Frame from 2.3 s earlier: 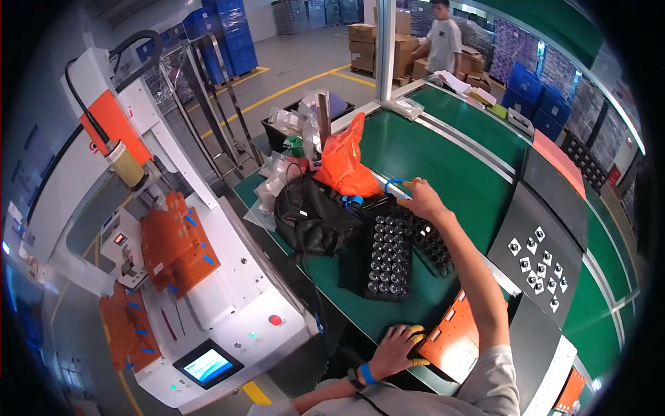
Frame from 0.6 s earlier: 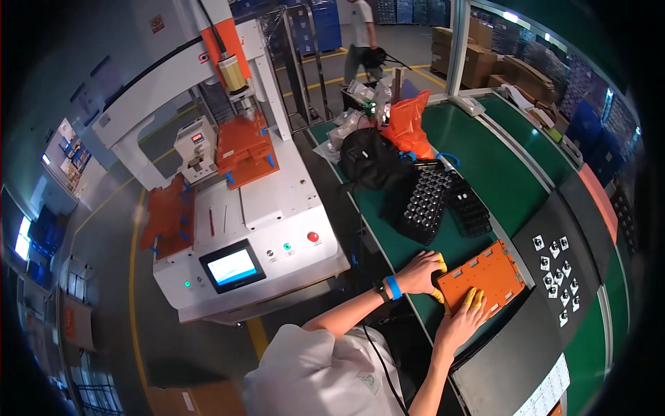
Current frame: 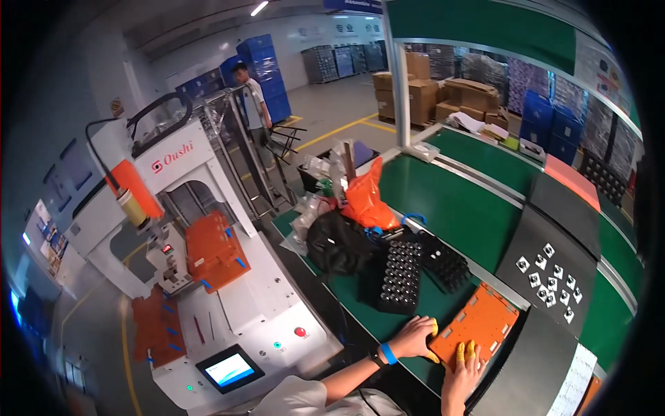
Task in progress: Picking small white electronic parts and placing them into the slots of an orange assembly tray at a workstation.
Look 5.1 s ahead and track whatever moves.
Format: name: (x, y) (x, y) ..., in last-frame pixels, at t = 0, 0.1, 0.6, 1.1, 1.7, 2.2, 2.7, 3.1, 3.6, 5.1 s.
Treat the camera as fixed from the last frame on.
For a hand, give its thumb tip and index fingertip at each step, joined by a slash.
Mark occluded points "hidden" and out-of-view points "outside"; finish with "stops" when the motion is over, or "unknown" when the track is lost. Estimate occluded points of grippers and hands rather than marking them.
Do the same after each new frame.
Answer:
orange hinged tray lid: (475, 329) (474, 330) (514, 266) (517, 261) stops
white square board with lens: hidden hidden (468, 304) (468, 304) (468, 304) (468, 304) (468, 304) (468, 304) (468, 304) (484, 308)
left hand: (437, 355)/(431, 334) (436, 356)/(430, 334) (431, 358)/(423, 337) (433, 363)/(426, 340) (429, 364)/(429, 342) (322, 322)/(326, 304) (432, 330)/(433, 320) (465, 309)/(458, 302) (464, 298)/(459, 296) (471, 301)/(476, 307)
right hand: (448, 364)/(462, 346) (452, 362)/(466, 345) (532, 253)/(553, 242) (527, 283)/(533, 282) (499, 334)/(500, 334) (499, 330)/(499, 332) (497, 330)/(497, 333) (508, 329)/(504, 334) (504, 328)/(501, 332) (501, 325)/(501, 332)

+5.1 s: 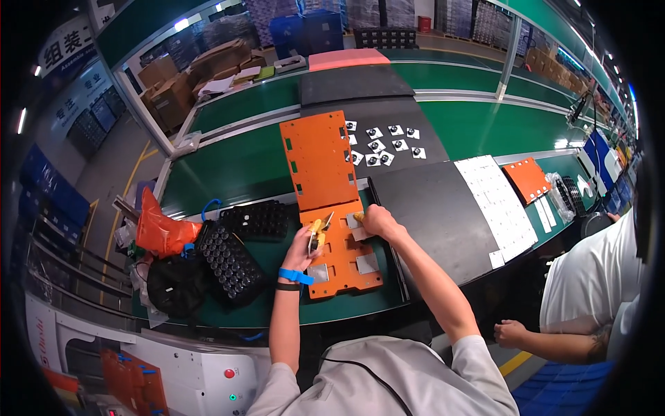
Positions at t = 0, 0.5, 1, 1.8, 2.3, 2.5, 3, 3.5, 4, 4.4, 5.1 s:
white square board with lens: (354, 220) (352, 223) (393, 130) (365, 121) (374, 116) stops
white square board with lens: (361, 233) (360, 231) (392, 136) hidden hidden hidden hidden hidden hidden hidden hidden
white square board with lens: (327, 220) (329, 222) (311, 215) (296, 241) (308, 238) (342, 214) (409, 163) (451, 132) (423, 134) (414, 136) (417, 133)
white square board with lens: (313, 243) (317, 240) (296, 235) (283, 264) (290, 262) (302, 281) (399, 196) (449, 146) (424, 147) (417, 148) (423, 143)
left hand: (310, 226)/(319, 226) (318, 228)/(322, 232) (300, 223)/(310, 227) (290, 246)/(297, 251) (301, 244)/(308, 251) (317, 257)/(327, 272) (329, 263)/(346, 276) (294, 253)/(298, 273) (271, 267)/(278, 286) (277, 269)/(283, 285) (310, 280)/(302, 286)
right hand: (360, 217)/(368, 220) (354, 216)/(364, 220) (389, 134)/(393, 134) (366, 123)/(369, 126) (323, 162)/(321, 149) (319, 260)/(310, 250) (353, 246)/(354, 238) (453, 133)/(454, 135) (428, 134)/(429, 136) (422, 135)/(426, 136) (376, 257)/(390, 251)

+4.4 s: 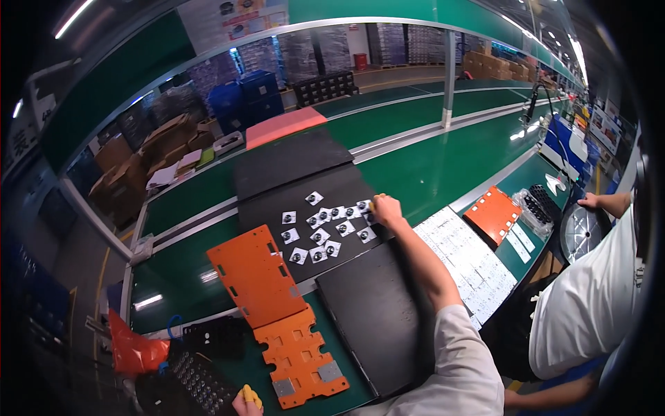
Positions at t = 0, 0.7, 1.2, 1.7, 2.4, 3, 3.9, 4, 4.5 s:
white square board with lens: (329, 371) (329, 371) (323, 370) (299, 373) (296, 366) (302, 366) (251, 262) (241, 178) (369, 197)
white square board with lens: (284, 387) (284, 387) (284, 387) hidden hidden (284, 382) (248, 391) (250, 388) (245, 395)
left hand: (246, 386)/(256, 399) (283, 385)/(277, 391) (274, 379)/(273, 384) (276, 381)/(275, 385) (275, 381)/(276, 385) (270, 378)/(277, 380) (247, 394)/(257, 395) (247, 393)/(257, 394) (245, 399)/(253, 401)
right hand: (373, 203)/(378, 203) (340, 360)/(355, 349) (332, 368)/(337, 361) (304, 367)/(310, 368) (299, 361)/(302, 366) (308, 362)/(312, 367) (272, 270)/(271, 281) (258, 192)/(257, 204) (359, 200)/(362, 202)

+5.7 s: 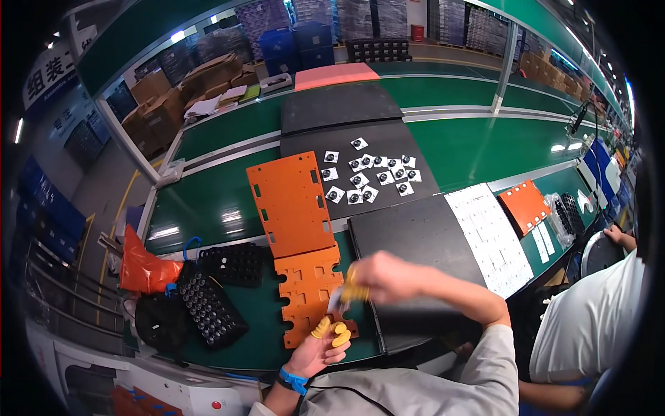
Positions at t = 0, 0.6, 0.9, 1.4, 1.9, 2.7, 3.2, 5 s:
white square board with lens: (337, 300) (400, 179) hidden hidden hidden hidden hidden hidden
white square circuit boards: hidden hidden (458, 213) (463, 230) (445, 243) (439, 242) (314, 321) (337, 308)
left hand: (326, 320)/(339, 335) (314, 343)/(309, 366) (343, 352)/(332, 374) (344, 354)/(336, 375) (340, 351)/(332, 371) (314, 330)/(331, 327) (305, 307)/(311, 302) (319, 289)/(341, 282)
right hand: (355, 288)/(357, 279) (400, 182)/(402, 185) (428, 197)/(438, 185) (429, 217)/(447, 200) (393, 224)/(420, 204) (357, 270)/(354, 259) (374, 257)/(395, 231) (359, 299)/(352, 288)

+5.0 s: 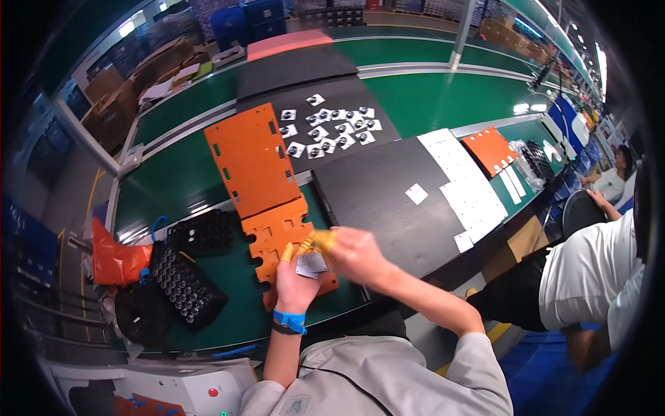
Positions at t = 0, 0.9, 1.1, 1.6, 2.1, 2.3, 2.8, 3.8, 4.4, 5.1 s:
white square circuit boards: (311, 264) (304, 266) (307, 269) (315, 275) (318, 283) (318, 289) (257, 306) (255, 318) (257, 314) (264, 312)
white square circuit board: (463, 241) (463, 241) (463, 241) (470, 238) (447, 252) (416, 245) hidden hidden hidden hidden
left hand: (289, 245)/(310, 234) (296, 246)/(311, 236) (308, 248)/(326, 241) (311, 263)/(320, 249) (303, 262)/(316, 264) (297, 269)/(309, 268) (220, 301)/(239, 283) (221, 311)/(236, 297) (252, 315)/(232, 300) (240, 298)/(263, 289)
right hand: (331, 247)/(322, 235) (341, 244)/(339, 226) (329, 275)/(329, 248) (464, 262)/(460, 241) (459, 262)/(453, 248) (423, 253)/(420, 243) (256, 304)/(233, 294) (181, 257)/(184, 248) (180, 259)/(183, 249) (389, 190)/(399, 177)

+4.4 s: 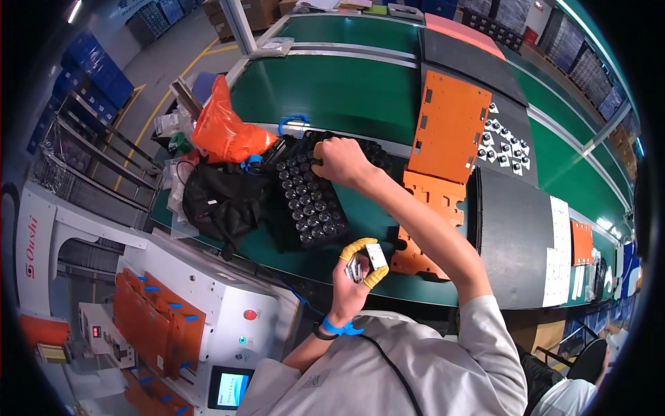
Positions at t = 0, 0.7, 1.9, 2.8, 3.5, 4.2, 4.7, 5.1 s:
white square circuit boards: (365, 263) (390, 268) (405, 268) (409, 265) (378, 245) (356, 266) (360, 257) (391, 252)
small black lens: hidden hidden hidden hidden hidden (323, 159) (364, 184) (403, 244)
left hand: (387, 267)/(374, 242) (381, 244)/(401, 247) (403, 246)/(417, 245) (416, 256)/(422, 252) (378, 245)/(387, 234) (367, 269)/(364, 251) (376, 266)/(363, 235) (411, 264)/(390, 228)
right hand: (319, 167)/(327, 160) (530, 229)/(539, 224) (491, 248)/(506, 235) (504, 252)/(503, 241) (400, 231)/(395, 217) (320, 168)/(326, 158) (364, 191)/(370, 180) (410, 253)/(405, 237)

